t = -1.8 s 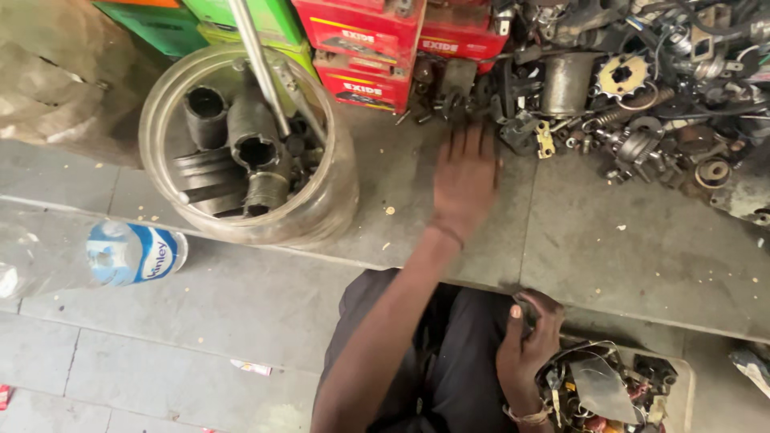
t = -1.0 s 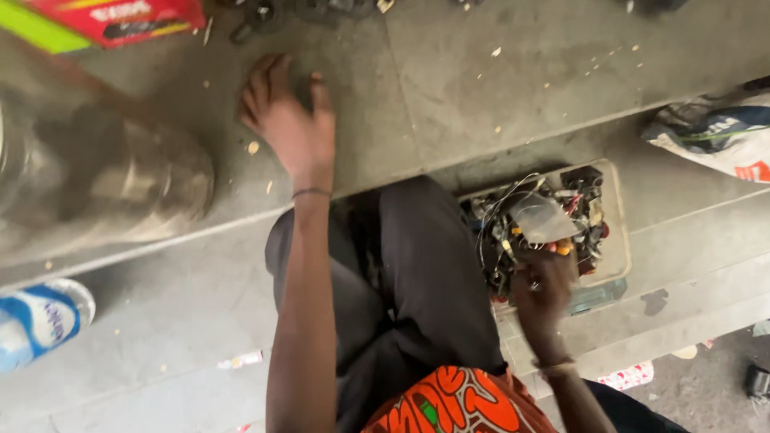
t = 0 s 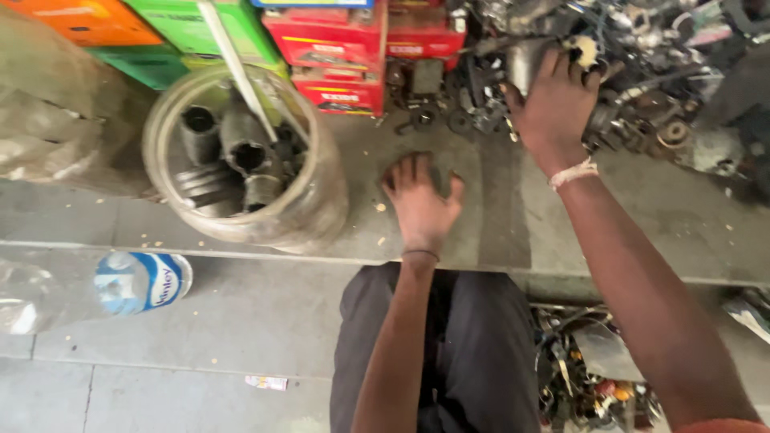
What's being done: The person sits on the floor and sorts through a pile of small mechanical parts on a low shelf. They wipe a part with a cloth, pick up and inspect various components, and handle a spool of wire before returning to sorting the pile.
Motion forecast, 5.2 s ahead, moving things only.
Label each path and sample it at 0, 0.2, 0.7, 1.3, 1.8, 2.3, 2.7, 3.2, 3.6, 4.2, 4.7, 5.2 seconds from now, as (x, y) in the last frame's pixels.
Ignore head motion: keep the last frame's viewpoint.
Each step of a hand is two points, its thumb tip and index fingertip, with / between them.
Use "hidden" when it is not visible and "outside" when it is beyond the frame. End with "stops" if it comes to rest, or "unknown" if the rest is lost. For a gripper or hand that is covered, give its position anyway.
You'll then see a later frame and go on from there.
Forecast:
steel cylindrical motor housing: (525, 63) (524, 66) (540, 145) (488, 181) (494, 84) (534, 209) (513, 107) (489, 177) (438, 106) (424, 152) (465, 158) (509, 112)
small brass latch plate: (514, 129) (514, 129) (518, 168) (512, 154) (512, 154) (512, 154) (512, 154) (512, 154) (512, 154) (512, 154) (512, 154) hidden
left hand: (455, 176)/(428, 154) (459, 180)/(434, 152) (459, 178)/(439, 157) (456, 176)/(432, 154) (448, 171)/(430, 153) (458, 176)/(438, 158) (459, 176)/(439, 162) (452, 163)/(422, 144) (435, 159)/(391, 139) (436, 160)/(392, 136) (436, 171)/(393, 143) (461, 178)/(429, 142)
right hand: (506, 89)/(554, 54) (515, 92)/(553, 45) (541, 179)/(566, 132) (502, 208)/(506, 163) (505, 116)/(518, 66) (552, 237)/(554, 188) (522, 134)/(536, 92) (483, 198)/(497, 150) (443, 134)/(453, 88) (446, 173)/(435, 132) (468, 185)/(473, 157) (502, 143)/(517, 100)

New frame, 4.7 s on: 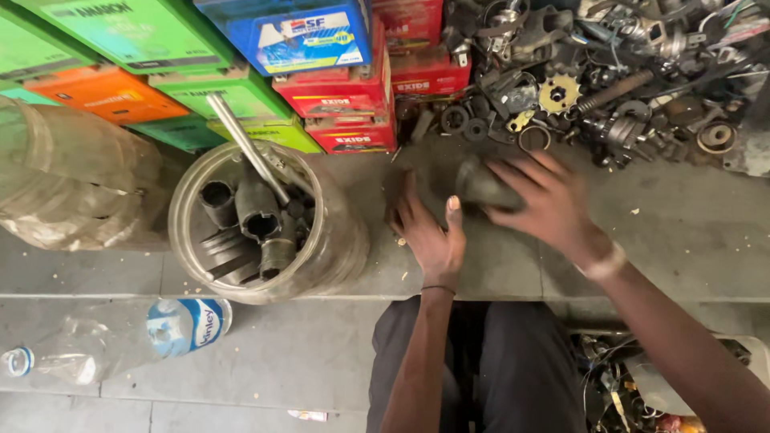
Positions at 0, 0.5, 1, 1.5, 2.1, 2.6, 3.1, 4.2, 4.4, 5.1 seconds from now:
steel cylindrical motor housing: (484, 184) (526, 132) (534, 138) stops
yellowish toothed sprocket: (558, 93) (558, 93) (560, 88) (544, 203) (569, 213) (654, 181) (657, 213) (645, 228) (642, 243) (751, 392)
left hand: (457, 198)/(411, 173) (483, 202)/(448, 168) (504, 202)/(457, 155) (493, 200)/(445, 157) (491, 201)/(445, 158) (488, 201)/(448, 159) (488, 202)/(449, 160) (466, 200)/(440, 160) (464, 199)/(441, 160) (464, 191)/(450, 173)
right hand: (492, 208)/(493, 180) (524, 161)/(536, 116) (562, 99)/(564, 77) (559, 207)/(570, 188) (598, 224)/(600, 198) (688, 205)/(724, 181) (669, 215)/(690, 204) (631, 223)/(631, 211) (627, 219)/(616, 223) outside

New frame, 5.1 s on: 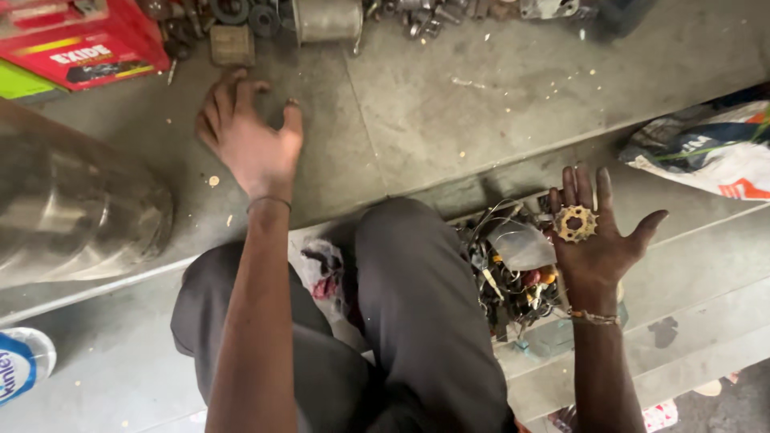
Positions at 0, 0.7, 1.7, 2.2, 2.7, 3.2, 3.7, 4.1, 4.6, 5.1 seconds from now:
yellowish toothed sprocket: (575, 224) (528, 226) (528, 226) (528, 226) (555, 232) (574, 240) (421, 6) outside outside hidden
left hand: (291, 109)/(266, 90) (291, 114)/(264, 89) (345, 88)/(311, 67) (468, 30)/(446, 16) (434, 38)/(410, 21) (311, 63)/(305, 40) (347, 92)/(322, 59) (367, 93)/(333, 58) (367, 60)/(326, 16) (372, 55)/(330, 9)
right hand: (667, 215)/(597, 168) (619, 195)/(614, 175) (538, 50)/(529, 69) (548, 93)/(550, 97) (541, 247)/(560, 214) (572, 235)/(587, 227) (434, 25)/(432, 4) outside outside outside

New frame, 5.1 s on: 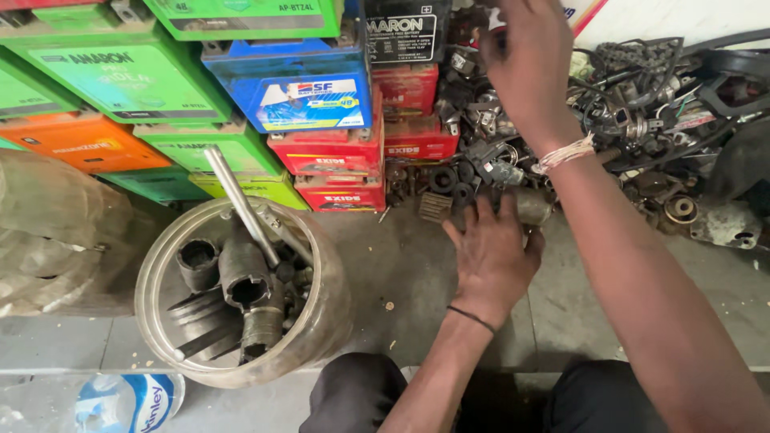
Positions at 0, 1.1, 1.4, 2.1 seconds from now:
dark cloth rag: (744, 162) (744, 162) (764, 178) (595, 261)
left hand: (537, 237)/(507, 195) (512, 192)/(502, 163) (555, 198)/(544, 169) (614, 288)/(592, 198)
right hand: (492, 34)/(491, 18) (591, 172)/(587, 163) (736, 218)/outside (694, 321)/(703, 285)

